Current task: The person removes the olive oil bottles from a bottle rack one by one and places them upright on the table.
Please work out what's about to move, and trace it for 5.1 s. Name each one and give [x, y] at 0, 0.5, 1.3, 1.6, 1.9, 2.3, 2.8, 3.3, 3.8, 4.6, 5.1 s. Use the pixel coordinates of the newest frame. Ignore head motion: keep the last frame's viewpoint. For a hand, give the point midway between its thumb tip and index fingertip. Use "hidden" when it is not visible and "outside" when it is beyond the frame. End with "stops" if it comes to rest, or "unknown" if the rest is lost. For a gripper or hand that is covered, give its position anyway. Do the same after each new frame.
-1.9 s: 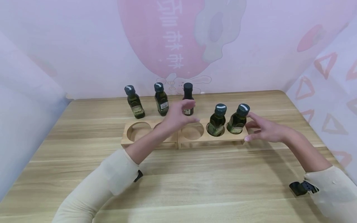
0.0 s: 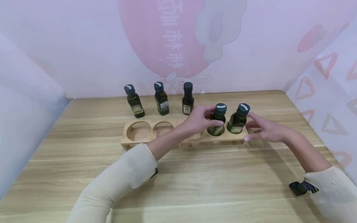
dark green olive oil bottle: [218, 121] [218, 120] [219, 120] [219, 119] [220, 118] [219, 116] [219, 113] [219, 110] [219, 106] [218, 101] [216, 98]
left hand: [216, 116] [216, 115] [218, 115] [218, 114] [219, 112] [218, 108] [218, 105] [218, 102] [218, 99] [217, 94] [215, 92]

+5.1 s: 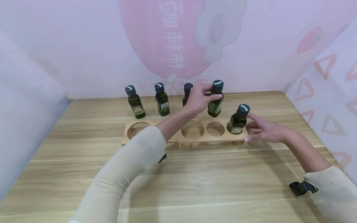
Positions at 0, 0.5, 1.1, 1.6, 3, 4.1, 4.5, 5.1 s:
left hand: [215, 93] [211, 92] [210, 94] [210, 93] [163, 112] [124, 129] stops

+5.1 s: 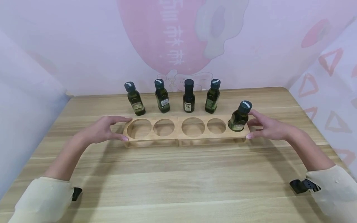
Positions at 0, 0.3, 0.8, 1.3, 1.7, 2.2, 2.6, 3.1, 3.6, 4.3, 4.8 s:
right hand: [236, 123] [236, 123] [235, 124] [237, 125] [237, 118] [235, 115] [233, 114] [232, 114] [233, 114] [238, 108] [239, 105]

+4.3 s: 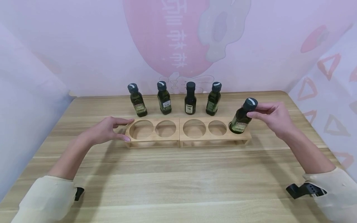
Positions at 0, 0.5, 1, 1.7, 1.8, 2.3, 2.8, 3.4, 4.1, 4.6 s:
dark green olive oil bottle: [243, 116] [244, 115] [246, 110] [249, 99] [249, 98] [246, 95] [242, 98] [238, 99] stops
right hand: [238, 110] [240, 107] [242, 101] [246, 92] [247, 91] [243, 87] [237, 91] [233, 93] stops

